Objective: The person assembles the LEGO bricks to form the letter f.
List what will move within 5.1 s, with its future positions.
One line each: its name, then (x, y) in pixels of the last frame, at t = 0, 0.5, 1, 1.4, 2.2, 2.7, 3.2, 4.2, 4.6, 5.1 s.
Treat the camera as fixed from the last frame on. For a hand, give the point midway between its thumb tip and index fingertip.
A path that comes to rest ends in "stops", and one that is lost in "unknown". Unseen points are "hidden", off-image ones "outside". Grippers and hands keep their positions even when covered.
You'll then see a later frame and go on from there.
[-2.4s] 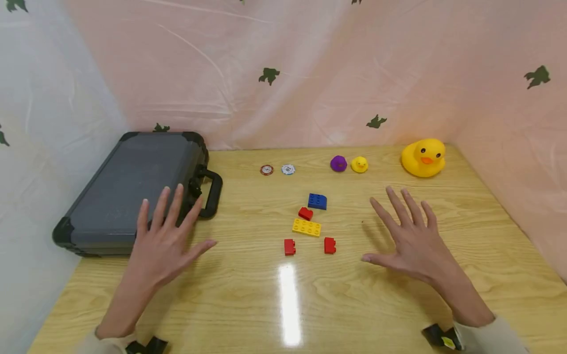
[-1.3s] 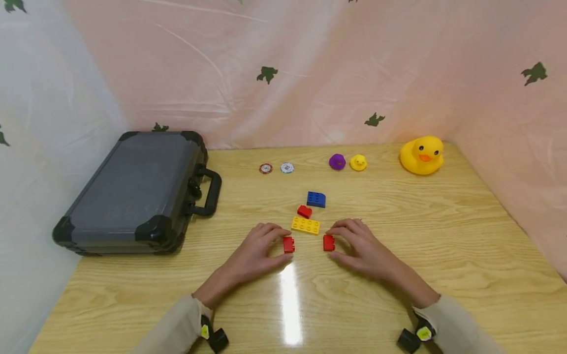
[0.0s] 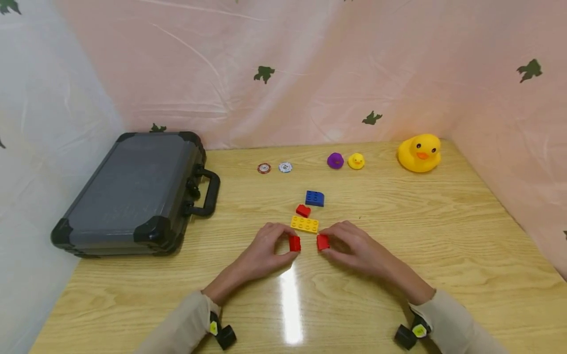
small red LEGO brick: (322, 242) (318, 243) (311, 243) (309, 242) (303, 239) stops
right hand: (323, 244) (317, 246) (310, 245) (307, 244) (301, 243) (301, 241) (299, 242) (299, 242) (298, 242) (313, 225)

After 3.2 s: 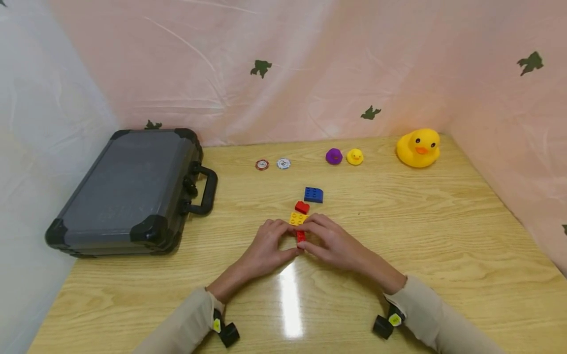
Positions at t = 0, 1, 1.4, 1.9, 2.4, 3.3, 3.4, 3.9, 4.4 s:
flat yellow LEGO plate: (299, 218) (299, 218) (299, 218) (303, 220) (303, 221) (305, 218) (307, 216) (309, 217) (304, 230)
right hand: (298, 239) (298, 239) (297, 239) (311, 223) (310, 224) (312, 221) (314, 219) (317, 221) (313, 232)

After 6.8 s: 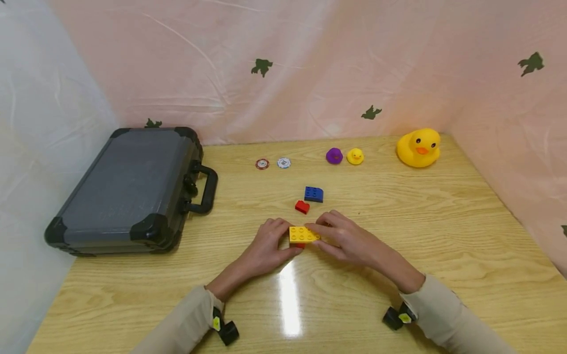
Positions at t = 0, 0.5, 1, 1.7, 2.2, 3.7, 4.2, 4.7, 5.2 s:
small red LEGO brick: (302, 206) (302, 206) (302, 206) (302, 206) (302, 207) (310, 216) (307, 224) (304, 230) (303, 232)
right hand: (311, 236) (311, 237) (316, 220) (308, 209) (303, 207) (310, 219) (307, 226) (304, 233) (304, 234)

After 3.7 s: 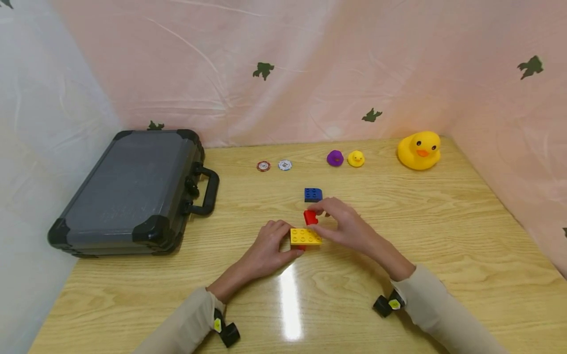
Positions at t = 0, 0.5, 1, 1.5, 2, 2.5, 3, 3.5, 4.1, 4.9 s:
small red LEGO brick: (311, 217) (308, 225) (305, 232) stops
right hand: (311, 221) (308, 228) (304, 234) (305, 236) (303, 234) (302, 234) (301, 234) (301, 235) (302, 236) (310, 219)

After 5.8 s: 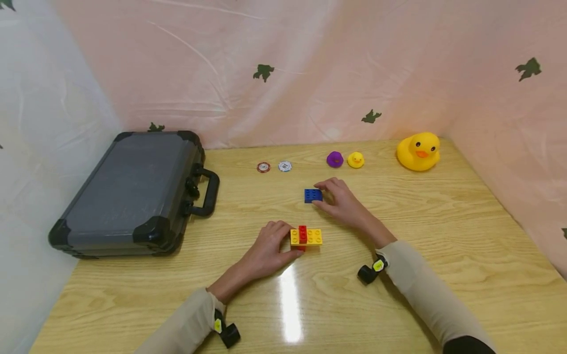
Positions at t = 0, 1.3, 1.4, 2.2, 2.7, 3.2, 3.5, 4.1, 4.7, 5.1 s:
blue curved LEGO brick: (314, 196) (314, 202) (313, 204) (314, 216) (312, 226) (311, 230) stops
right hand: (316, 195) (316, 203) (315, 206) (317, 218) (314, 228) (314, 232) (312, 232) (312, 232) (315, 232) (320, 237)

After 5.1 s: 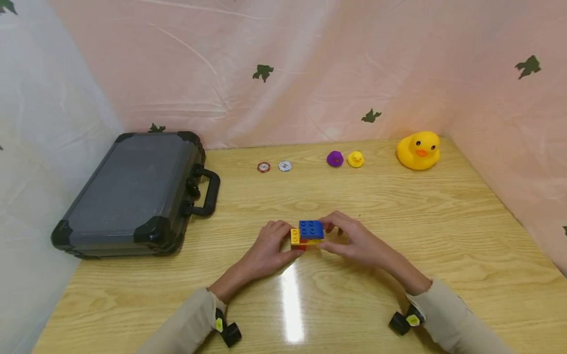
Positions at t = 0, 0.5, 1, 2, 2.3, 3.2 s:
small red LEGO brick: (302, 249) (302, 250) (302, 250) (302, 239) (302, 232) (301, 227)
small red LEGO brick: hidden hidden hidden (302, 230) (302, 223) (300, 218)
flat yellow LEGO plate: (307, 242) (306, 242) (306, 242) (306, 221) (305, 214) (304, 210)
small red LEGO brick: (304, 241) (303, 241) (304, 241) (301, 216) (302, 209) (299, 205)
blue curved LEGO brick: (311, 230) (311, 230) (311, 230) (308, 205) (308, 200) (305, 200)
left hand: (301, 244) (301, 243) (295, 240) (294, 221) (295, 215) (294, 213)
right hand: (320, 236) (320, 239) (320, 239) (318, 221) (316, 215) (314, 211)

